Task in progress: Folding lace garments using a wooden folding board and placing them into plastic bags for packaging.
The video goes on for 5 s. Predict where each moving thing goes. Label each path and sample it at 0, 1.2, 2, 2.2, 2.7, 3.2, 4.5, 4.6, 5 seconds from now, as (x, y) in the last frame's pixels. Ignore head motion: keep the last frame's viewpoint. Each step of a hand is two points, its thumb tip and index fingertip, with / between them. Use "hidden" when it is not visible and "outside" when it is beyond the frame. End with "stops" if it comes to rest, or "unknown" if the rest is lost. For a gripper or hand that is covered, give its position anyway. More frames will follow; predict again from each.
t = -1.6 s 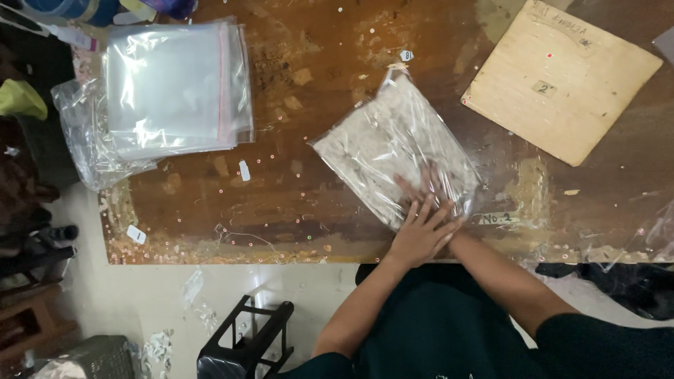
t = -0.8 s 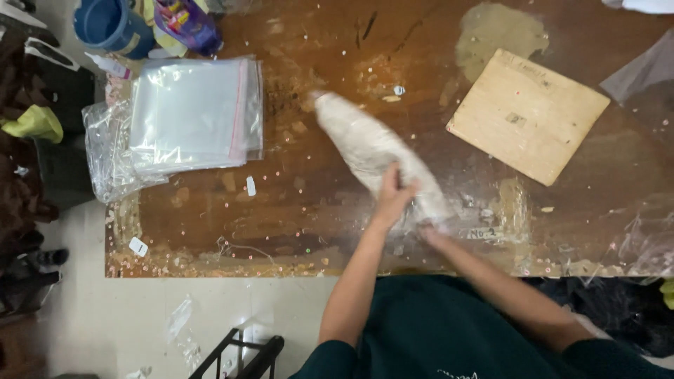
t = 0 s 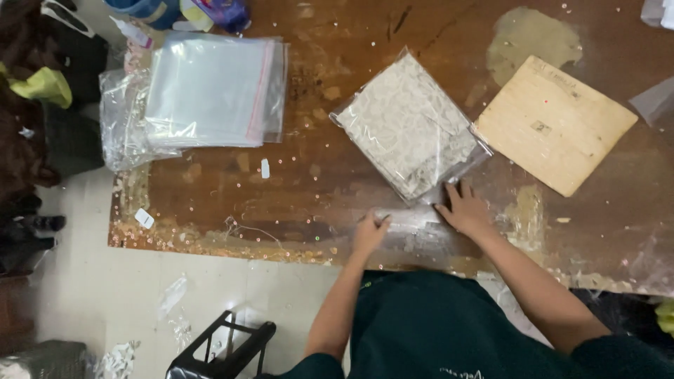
beige lace garment in clear plastic bag: (409, 126) (384, 157) (375, 158) (376, 159) (381, 159) (379, 162) (379, 195) (367, 217) (391, 10)
left hand: (387, 216)/(377, 201) (369, 230)/(370, 224) (334, 215)/(337, 213) (335, 226)/(337, 209) (349, 229)/(348, 226) (346, 211)/(338, 209) (292, 216)/(288, 208) (294, 219)/(292, 214) (298, 238)/(299, 228)
right hand: (435, 205)/(445, 184) (381, 239)/(374, 228) (630, 193)/(634, 194) (522, 186)/(538, 176) (437, 211)/(440, 210) (432, 187)/(434, 190) (418, 179)/(423, 170) (400, 190)/(406, 183) (395, 51)/(395, 53)

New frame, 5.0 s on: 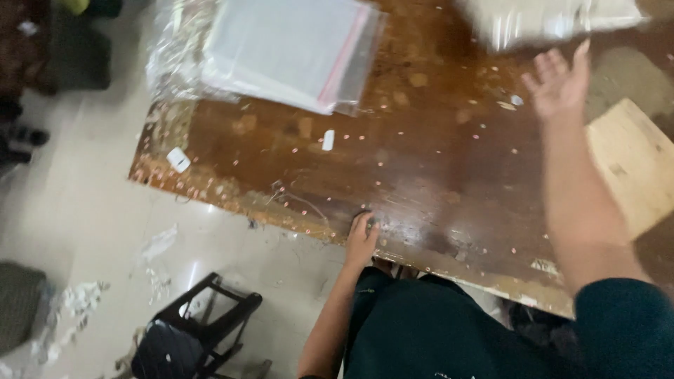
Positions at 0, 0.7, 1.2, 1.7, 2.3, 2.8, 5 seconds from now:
white long-sleeved lace garment: hidden outside outside outside outside outside (586, 85)
left hand: (376, 227)/(373, 216) outside outside outside outside outside (376, 125)/(362, 108)
right hand: (556, 59)/(548, 61) (317, 348)/(309, 342) outside outside outside outside outside

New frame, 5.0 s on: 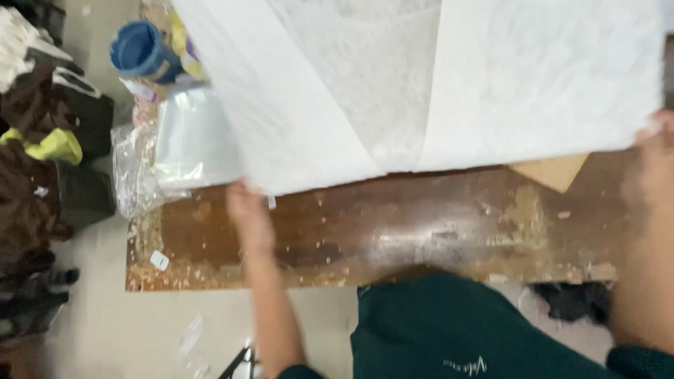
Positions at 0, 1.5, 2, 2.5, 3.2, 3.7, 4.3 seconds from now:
wooden folding board: (550, 168) (587, 139) (492, 117) (409, 98) (414, 85) stops
white long-sleeved lace garment: (421, 84) (436, 147) (418, 153) (418, 153) (406, 158) (433, 152) (407, 138)
left hand: (256, 181)/(247, 172) (426, 228)/(417, 204) (414, 189)/(406, 178) (374, 131)/(364, 124) (323, 236)/(308, 228) (403, 221)/(406, 203) (342, 220)/(329, 208)
right hand: (644, 134)/(663, 121) (588, 127)/(595, 134) unknown

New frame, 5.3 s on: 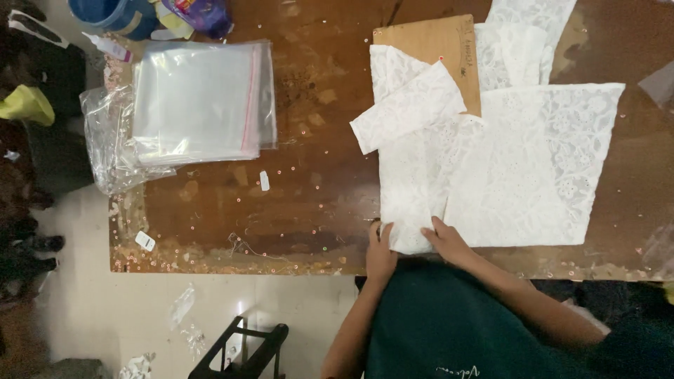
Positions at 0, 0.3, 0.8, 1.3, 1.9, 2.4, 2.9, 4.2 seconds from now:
white long-sleeved lace garment: (463, 153) (463, 156) (459, 157) (460, 149) (478, 158) (482, 159) (471, 160) (461, 135)
left hand: (394, 244)/(391, 223) (397, 249)/(405, 233) (418, 255)/(426, 231) (420, 257)/(427, 233) (424, 258)/(430, 235) (434, 261)/(442, 239) (414, 244)/(414, 232) (460, 159)/(456, 142)
right hand: (418, 227)/(430, 225) (429, 221)/(433, 217) (348, 164)/(356, 147) (374, 131)/(362, 115) (638, 130)/(599, 113) (585, 153)/(585, 146) (499, 204)/(512, 187) (448, 179)/(446, 168)

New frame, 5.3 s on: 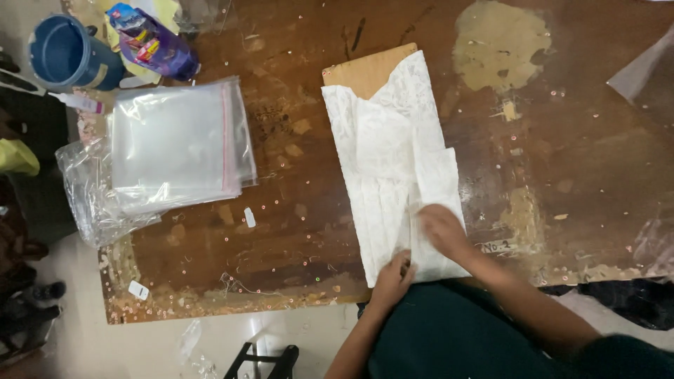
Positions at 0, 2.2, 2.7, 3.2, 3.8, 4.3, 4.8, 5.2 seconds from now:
wooden folding board: (369, 78) (369, 78) (369, 78) (369, 78) (369, 78) (369, 78) (365, 169) (382, 183)
white long-sleeved lace garment: (398, 174) (384, 173) (380, 157) (384, 171) (384, 171) (369, 127) (404, 212) (392, 206)
left hand: (415, 266)/(410, 251) (239, 191)/(235, 186) (443, 128)/(434, 103) (423, 154)/(421, 133) (344, 232)/(360, 218) (332, 166)/(332, 166) (340, 227)/(333, 228) (340, 230)/(324, 213)
right hand: (413, 227)/(408, 212) (395, 174)/(402, 151) (367, 189)/(376, 181) (371, 185)/(383, 183) (439, 193)/(425, 174) (404, 133)/(412, 135) (440, 200)/(451, 200) (425, 200)/(436, 178)

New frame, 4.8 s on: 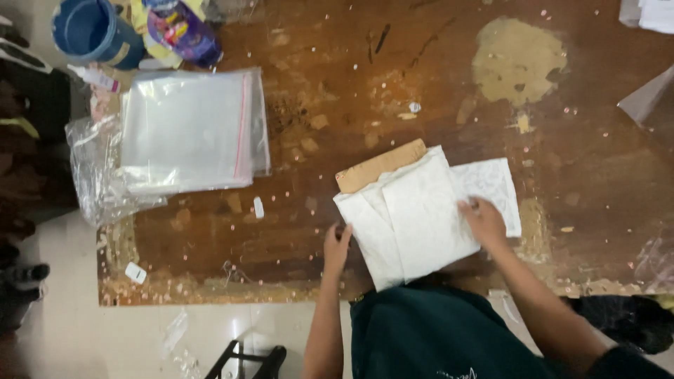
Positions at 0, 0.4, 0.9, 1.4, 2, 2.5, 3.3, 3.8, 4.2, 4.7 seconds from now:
wooden folding board: (381, 168) (400, 182) (425, 256) (425, 256) (429, 254) (424, 254) (451, 241) (581, 248) (573, 174) (573, 174)
white long-sleeved lace garment: (413, 216) (403, 208) (401, 187) (413, 190) (407, 187) (404, 186) (416, 179) (419, 178) (409, 229) (405, 217)
left hand: (351, 224)/(342, 226) (354, 225)/(339, 209) (358, 236)/(358, 228) (367, 235)/(359, 225) (370, 221)/(366, 218) (365, 221)/(350, 220) (393, 219)/(379, 217) (392, 224)/(380, 214) (382, 251)/(363, 240) (406, 228)/(393, 217)
right hand: (454, 204)/(463, 206) (443, 202)/(452, 182) (431, 218)/(430, 197) (532, 167)/(545, 164) (452, 195)/(455, 193) (489, 158)/(509, 148) (446, 242)/(443, 247) (625, 278)/(627, 283) (455, 199)/(468, 191) (393, 214)/(412, 186)

